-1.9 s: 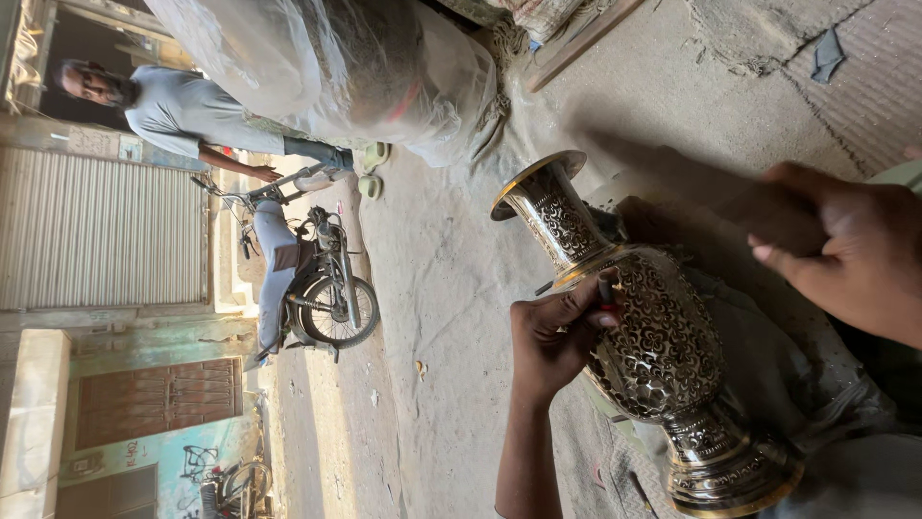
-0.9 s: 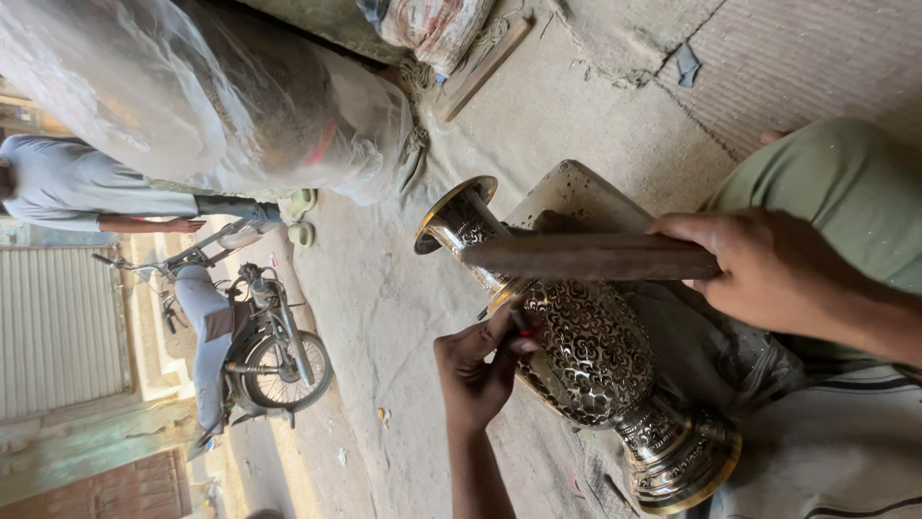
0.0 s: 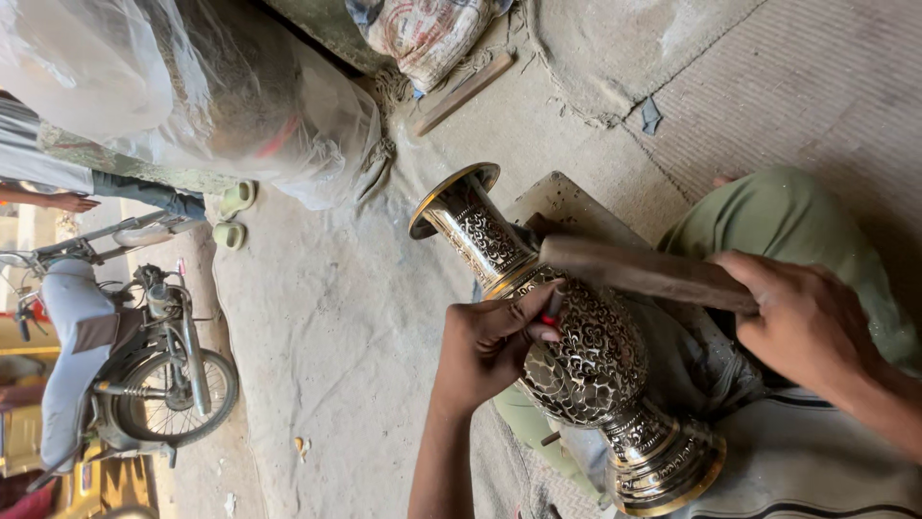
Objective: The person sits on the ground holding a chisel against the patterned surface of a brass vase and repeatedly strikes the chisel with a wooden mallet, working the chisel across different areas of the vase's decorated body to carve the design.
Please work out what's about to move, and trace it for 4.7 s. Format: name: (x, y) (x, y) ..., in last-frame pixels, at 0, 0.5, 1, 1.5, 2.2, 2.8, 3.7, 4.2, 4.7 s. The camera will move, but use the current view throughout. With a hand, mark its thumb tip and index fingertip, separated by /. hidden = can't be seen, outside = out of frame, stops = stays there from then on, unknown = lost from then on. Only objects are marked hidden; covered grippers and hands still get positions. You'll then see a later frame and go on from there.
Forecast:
wooden mallet stick: (655, 274) (630, 271) (648, 229) (700, 190) (646, 258) (648, 254) (661, 273) (791, 204) (671, 289)
small chisel with red band: (552, 311) (550, 311) (556, 303) (560, 300) (557, 304) (556, 283) (554, 304) (565, 302) (556, 304)
left hand: (536, 332)/(558, 284) (545, 325)/(555, 280) (543, 324)/(555, 281) (544, 321)/(557, 282) (555, 326)/(558, 277) (551, 306)/(566, 260) (530, 319)/(567, 276) (533, 322)/(572, 288) (530, 319)/(578, 278)
right hand: (743, 309)/(721, 263) (696, 274)/(692, 253) (707, 264)/(691, 229) (706, 264)/(692, 241) (703, 276)/(702, 245) (694, 311)/(706, 261) (712, 280)/(697, 249) (701, 279)/(699, 256) (695, 282)/(692, 252)

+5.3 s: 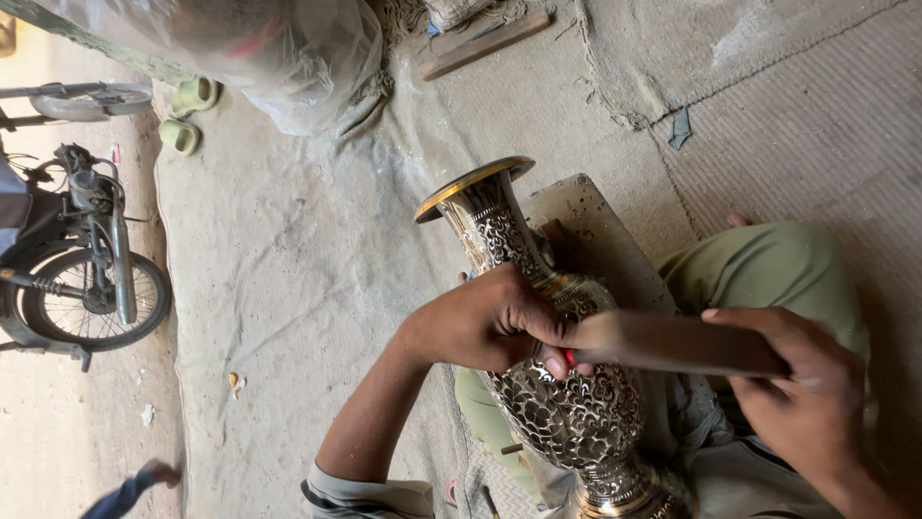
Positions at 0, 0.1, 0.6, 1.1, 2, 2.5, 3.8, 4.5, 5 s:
wooden mallet stick: (680, 343) (850, 321) (678, 357) (670, 334) (657, 294) (667, 297) (648, 286) (613, 302) (625, 291)
small chisel with red band: (572, 356) (587, 356) (583, 355) (579, 354) (602, 338) (594, 331) (565, 335) (558, 335) (546, 313)
left hand: (528, 355)/(606, 341) (534, 358)/(609, 341) (533, 352)/(611, 334) (533, 360)/(598, 350) (553, 350)/(619, 326) (559, 351)/(614, 311) (545, 342)/(580, 328) (543, 348)/(573, 338) (540, 334)/(546, 304)
right hand: (715, 351)/(719, 324) (717, 350)/(727, 320) (724, 351)/(724, 337) (715, 341)/(721, 320) (713, 333)/(711, 301) (712, 322)/(705, 300) (667, 338)/(662, 293) (655, 351)/(659, 321) (673, 357)/(676, 316)

